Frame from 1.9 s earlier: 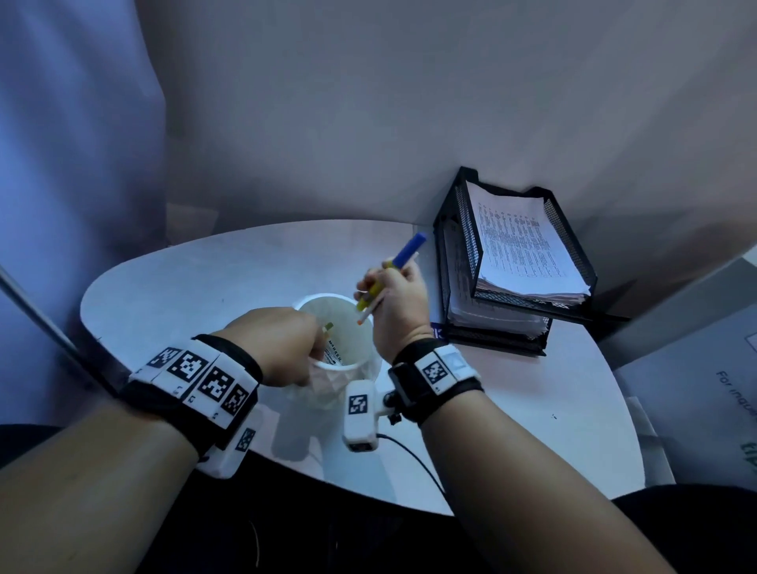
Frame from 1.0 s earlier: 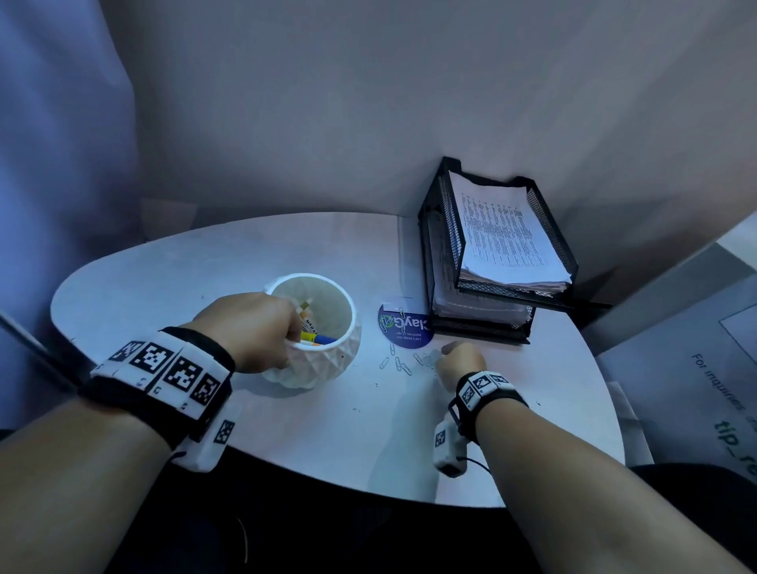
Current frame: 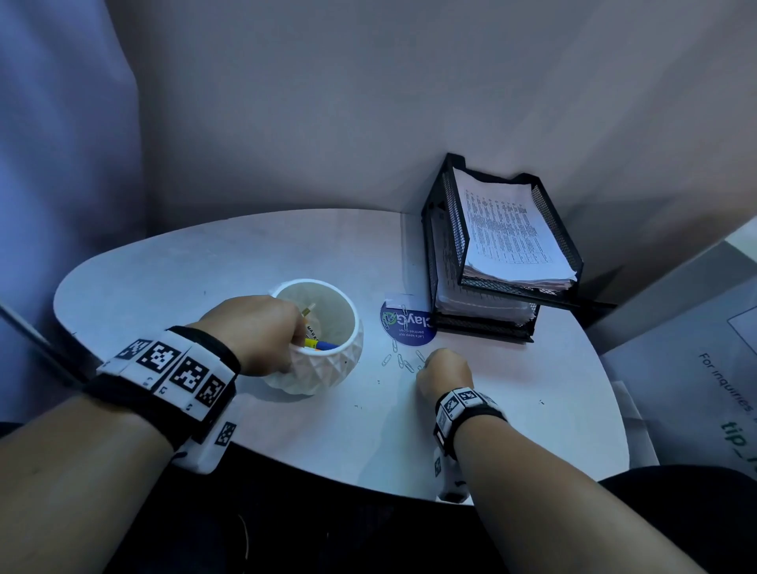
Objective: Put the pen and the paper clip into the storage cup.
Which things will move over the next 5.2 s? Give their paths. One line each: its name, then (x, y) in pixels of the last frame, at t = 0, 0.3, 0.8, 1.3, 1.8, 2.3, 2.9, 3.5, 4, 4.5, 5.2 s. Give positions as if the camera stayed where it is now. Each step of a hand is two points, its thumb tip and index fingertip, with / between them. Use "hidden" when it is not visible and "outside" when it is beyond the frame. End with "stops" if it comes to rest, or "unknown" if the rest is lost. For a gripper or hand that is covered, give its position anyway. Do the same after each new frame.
white faceted cup: (316, 337) (318, 338) (315, 341) (313, 336) (311, 336) (310, 339) (317, 342) (299, 317) (284, 312) stops
blue and yellow pen with pencil: (317, 344) (320, 345) (315, 345) (315, 343) (315, 343) (314, 346) (322, 350) (304, 324) (286, 317) stops
left hand: (287, 360)/(299, 345) (290, 362)/(302, 349) (289, 361)/(301, 350) (289, 357)/(300, 345) (286, 357)/(298, 345) (287, 360)/(297, 348) (293, 362)/(306, 348) (274, 340)/(287, 327) (262, 337)/(272, 320) (264, 338)/(273, 318) (262, 340)/(270, 326)
right hand: (430, 373)/(428, 374) (423, 372)/(419, 371) (423, 366)/(425, 369) (422, 367)/(423, 369) (437, 354)/(433, 354) (418, 371)/(419, 375) (359, 307)/(353, 298) (421, 341)/(418, 338) (416, 377)/(411, 372) (394, 372)/(389, 373) (348, 372)/(342, 374)

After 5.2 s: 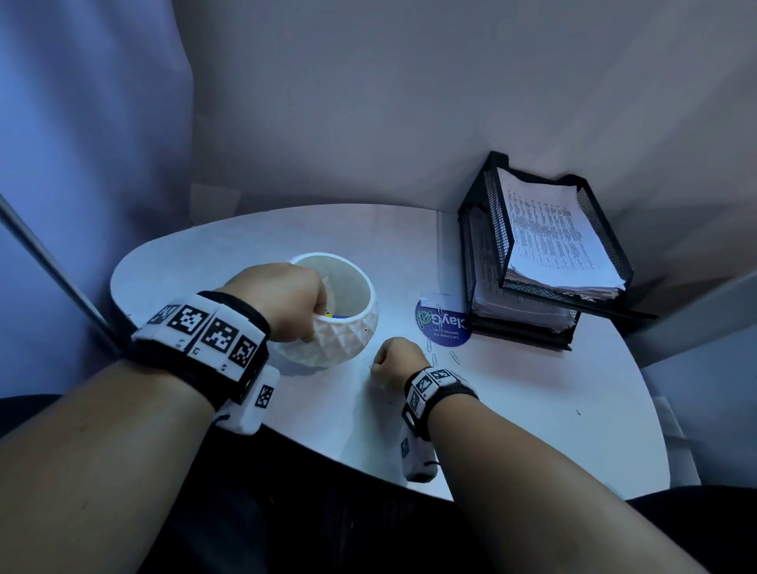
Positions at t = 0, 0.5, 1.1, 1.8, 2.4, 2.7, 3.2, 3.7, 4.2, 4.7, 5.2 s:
white faceted cup: (330, 310) (339, 324) (344, 336) stops
blue and yellow pen with pencil: (332, 316) (341, 330) (347, 341) (353, 340) (351, 339) (350, 339) (348, 339) (350, 340) stops
left hand: (308, 333)/(316, 319) (314, 348)/(326, 330) (321, 357)/(336, 336) (326, 352)/(339, 337) (326, 352)/(338, 337) (326, 353)/(337, 336) (324, 355)/(335, 337) (324, 355)/(337, 336) (326, 360)/(337, 338) (326, 357)/(337, 341) (327, 353)/(339, 343)
right hand: (384, 369)/(378, 370) (411, 334)/(414, 333) (425, 305)/(420, 295) (455, 362)/(448, 357) (454, 369)/(447, 362) (445, 374)/(438, 371) (427, 363)/(431, 369) (439, 369)/(438, 372) (437, 380)/(436, 380) (381, 297)/(367, 288) (447, 304)/(440, 304)

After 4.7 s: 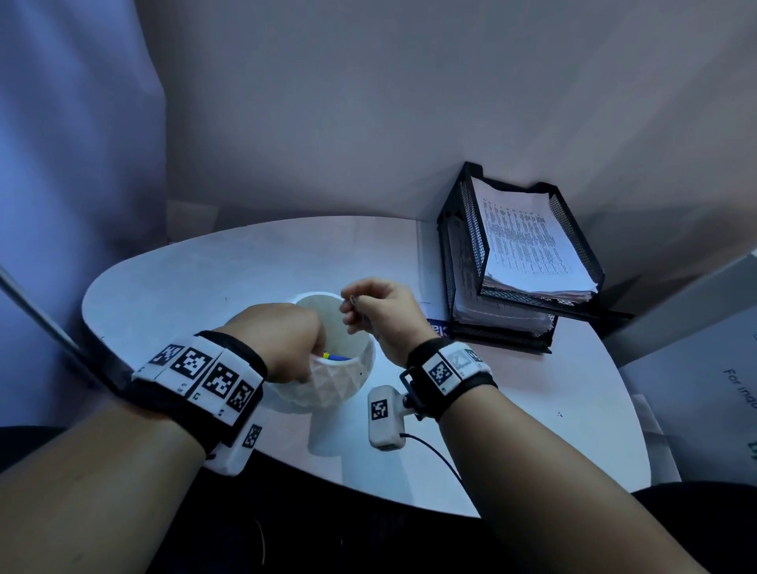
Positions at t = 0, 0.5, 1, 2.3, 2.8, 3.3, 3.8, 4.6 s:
right hand: (359, 310)/(345, 302) (428, 313)/(420, 314) (427, 320)/(420, 323) (424, 338)/(431, 339) (358, 320)/(351, 320) (417, 345)/(418, 342) (419, 353)/(412, 348) (401, 377)/(406, 381)

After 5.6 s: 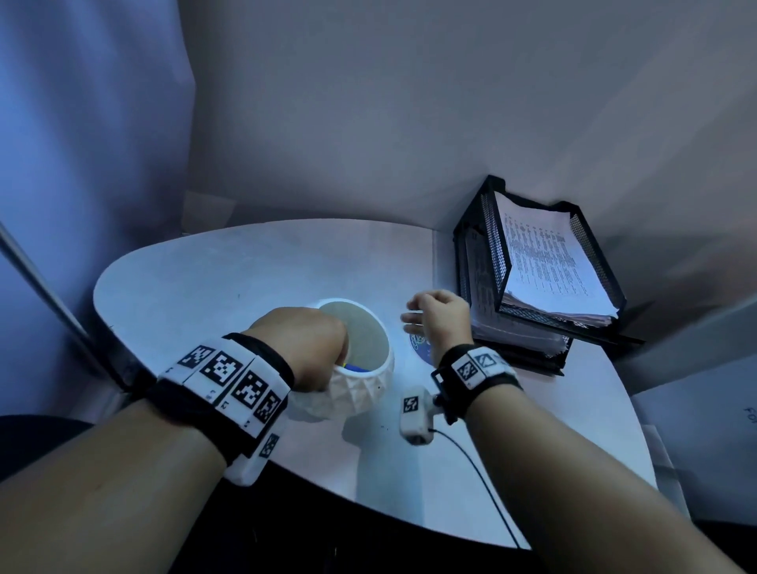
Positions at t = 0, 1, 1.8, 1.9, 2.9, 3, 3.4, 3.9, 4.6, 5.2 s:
white faceted cup: (345, 359) (347, 352) (346, 354) (346, 354) (347, 352) (347, 352) (345, 358) (362, 365) (369, 308) (415, 261)
blue and yellow pen with pencil: (351, 368) (353, 362) (352, 363) (353, 363) (354, 362) (354, 362) (352, 366) (370, 375) (371, 310) hidden
left hand: (317, 376)/(330, 370) (320, 368)/(333, 359) (321, 369)/(334, 361) (322, 371)/(336, 361) (324, 371)/(336, 360) (324, 370)/(336, 360) (324, 375)/(335, 361) (335, 387)/(355, 370) (346, 334)/(347, 320) (405, 275)/(403, 265)
right hand: (420, 308)/(413, 307) (438, 339)/(443, 334) (424, 346)/(427, 350) (425, 349)/(428, 355) (418, 359)/(421, 357) (419, 358)/(417, 360) (412, 352)/(418, 350) (382, 350)/(367, 349) (470, 469)/(453, 461) (499, 432)/(491, 426)

